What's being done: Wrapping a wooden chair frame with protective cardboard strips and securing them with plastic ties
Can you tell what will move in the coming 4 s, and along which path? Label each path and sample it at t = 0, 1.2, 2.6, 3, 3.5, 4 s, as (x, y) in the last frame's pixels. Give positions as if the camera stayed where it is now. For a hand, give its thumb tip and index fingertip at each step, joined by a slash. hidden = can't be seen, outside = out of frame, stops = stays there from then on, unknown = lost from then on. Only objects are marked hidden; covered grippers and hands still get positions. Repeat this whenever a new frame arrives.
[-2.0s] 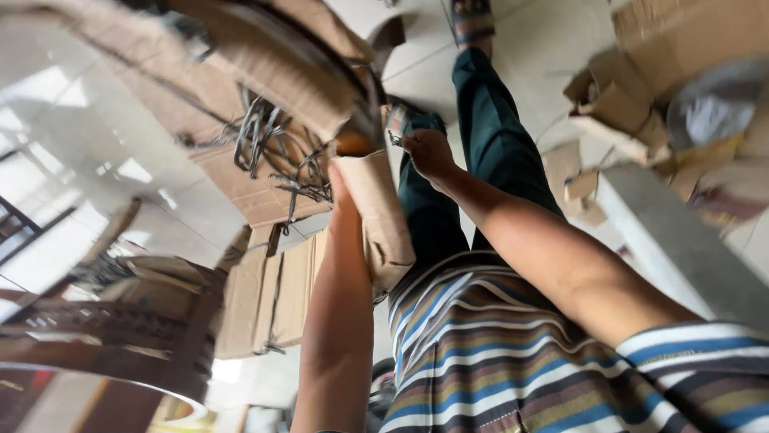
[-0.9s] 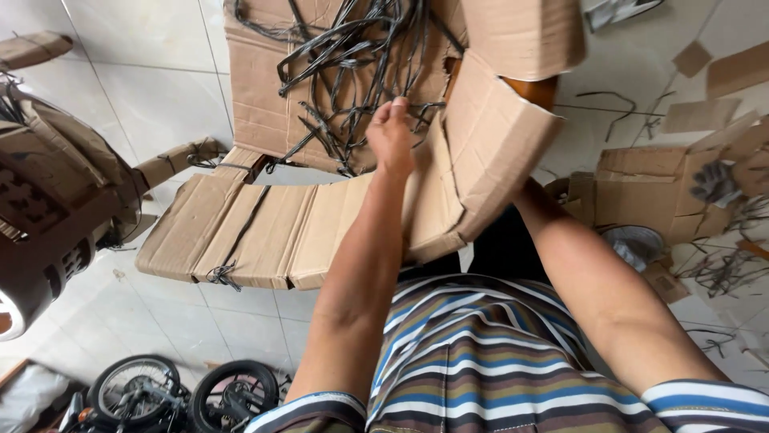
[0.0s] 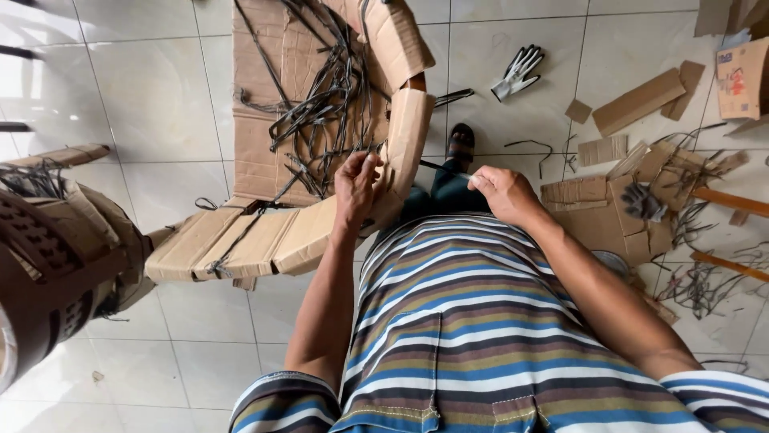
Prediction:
dark plastic tie: (382, 154) (390, 137) (412, 161) (411, 151) (411, 152) (424, 155)
left hand: (374, 155)/(380, 159) (403, 152)/(404, 171) (397, 148)/(403, 158) (417, 152)/(418, 169) (415, 153)/(419, 170) (405, 154)/(397, 165)
right hand: (475, 179)/(471, 186) (388, 119)/(393, 137) (424, 166)/(426, 163) (421, 157)/(416, 147) (423, 147)/(429, 153) (473, 144)/(465, 154)

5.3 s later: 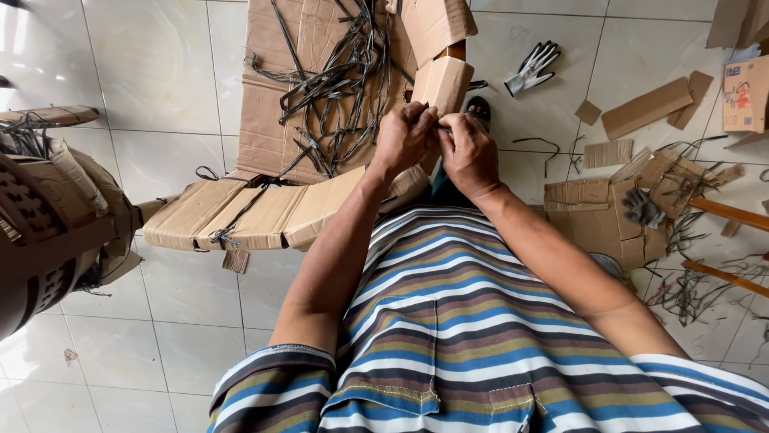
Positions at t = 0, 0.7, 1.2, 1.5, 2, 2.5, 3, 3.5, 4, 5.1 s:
dark plastic tie: (434, 123) (430, 138) (424, 135) (418, 138) (412, 132) (412, 136) (429, 146) (438, 144) (420, 128) (426, 124)
left hand: (434, 112)/(429, 128) (424, 111)/(423, 101) (421, 146)/(423, 143) (434, 163)/(424, 138) (419, 153)/(416, 157) (414, 149)/(411, 155) (415, 149)/(407, 155) (436, 149)/(435, 142) (433, 144)/(432, 141) (430, 148)/(417, 116)
right hand: (439, 130)/(442, 122) (434, 140)/(428, 143) (435, 134)/(432, 139) (422, 139)/(421, 145) (423, 144)/(419, 148) (431, 139)/(432, 138) (457, 146)/(460, 151) (450, 141)/(453, 152) (447, 116)/(438, 112) (434, 136)/(442, 135)

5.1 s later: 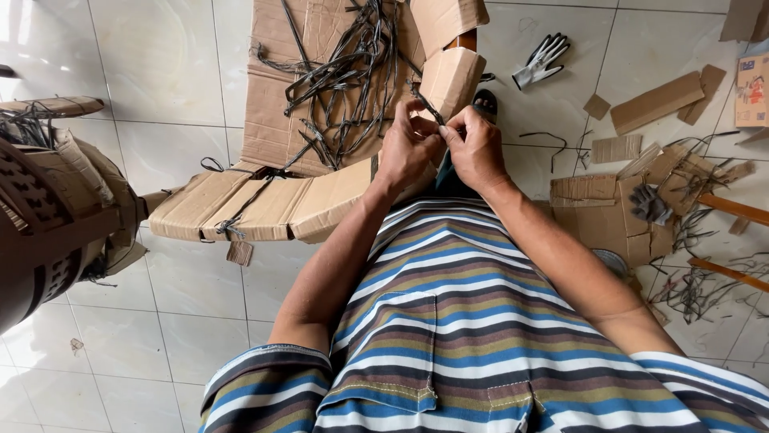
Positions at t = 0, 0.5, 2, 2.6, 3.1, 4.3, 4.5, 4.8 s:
dark plastic tie: (435, 117) (437, 119) (440, 123) (436, 132) (424, 135) stops
left hand: (439, 141)/(426, 108) (437, 140)/(428, 103) (437, 142)/(437, 138) (429, 149)/(424, 143) (428, 122)/(410, 115) (468, 32)/(430, 29) (473, 31)/(428, 24) (473, 40)/(424, 30)
right hand: (443, 128)/(451, 128) (445, 129)/(442, 129) (441, 128)/(442, 132) (458, 118)/(466, 126) (569, 175)/(574, 169) (619, 105)/(618, 113) (612, 52)/(611, 63) outside

